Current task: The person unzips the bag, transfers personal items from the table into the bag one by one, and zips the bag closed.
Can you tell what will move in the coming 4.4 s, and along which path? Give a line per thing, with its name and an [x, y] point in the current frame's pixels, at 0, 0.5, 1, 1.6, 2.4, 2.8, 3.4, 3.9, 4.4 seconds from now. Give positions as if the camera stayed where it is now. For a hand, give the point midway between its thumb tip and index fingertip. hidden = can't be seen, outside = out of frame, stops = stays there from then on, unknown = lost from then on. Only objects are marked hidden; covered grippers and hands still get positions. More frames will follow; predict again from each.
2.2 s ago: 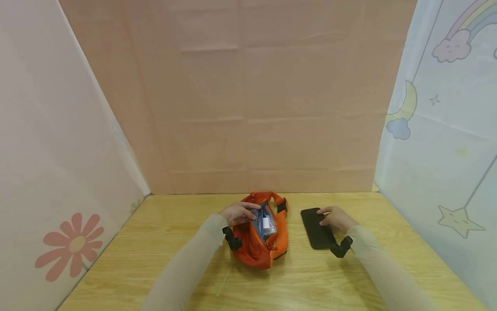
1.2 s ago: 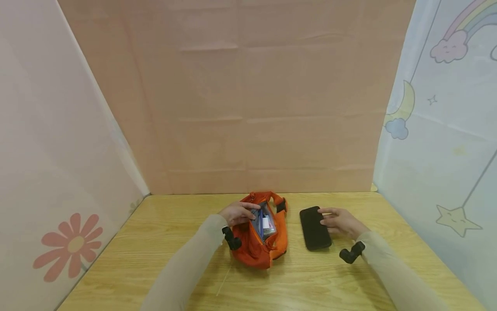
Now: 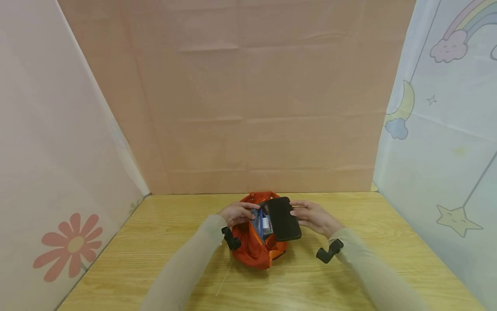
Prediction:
black smartphone: [283, 219] [273, 223] [269, 221] [266, 220] [263, 221] stops
right hand: [295, 210] [285, 214] [281, 210] [275, 211] [270, 212] [272, 214] [272, 216] [269, 216] [266, 217]

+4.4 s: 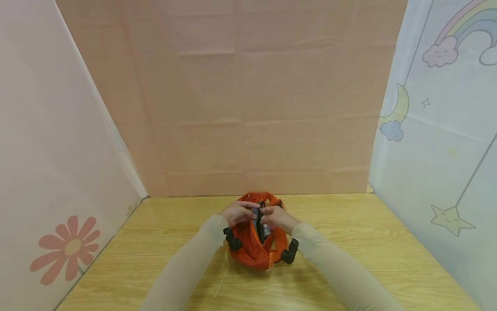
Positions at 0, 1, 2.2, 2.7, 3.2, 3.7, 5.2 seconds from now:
right hand: [264, 218] [268, 212] [287, 210] [288, 212] [287, 213] [287, 213] [274, 220]

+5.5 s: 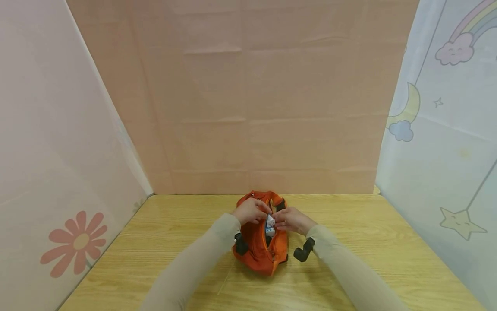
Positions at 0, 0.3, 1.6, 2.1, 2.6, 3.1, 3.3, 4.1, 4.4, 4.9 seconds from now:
left hand: [273, 218] [270, 221] [264, 217] [264, 216] [263, 216] [264, 216] [264, 216] [262, 210] [269, 215] [270, 214]
right hand: [278, 219] [275, 221] [269, 224] [268, 224] [267, 224] [268, 224] [268, 223] [281, 218] [287, 217] [288, 218]

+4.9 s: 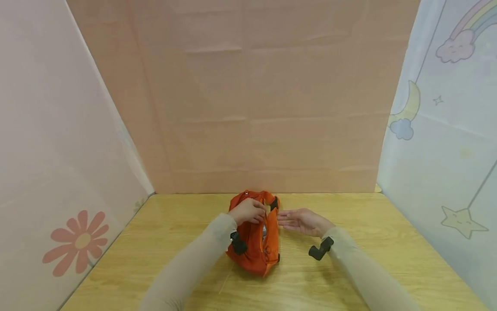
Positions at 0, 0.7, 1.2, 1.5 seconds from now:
left hand: [270, 213] [274, 217] [277, 252] unknown

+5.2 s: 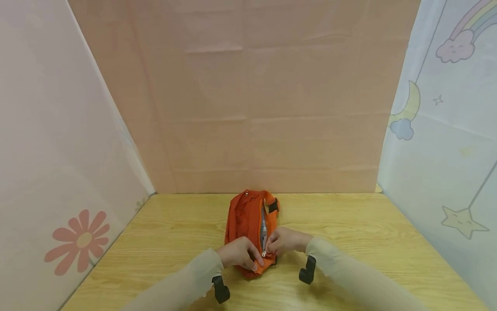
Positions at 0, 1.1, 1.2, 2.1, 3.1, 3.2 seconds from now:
right hand: [273, 256] [270, 243] stops

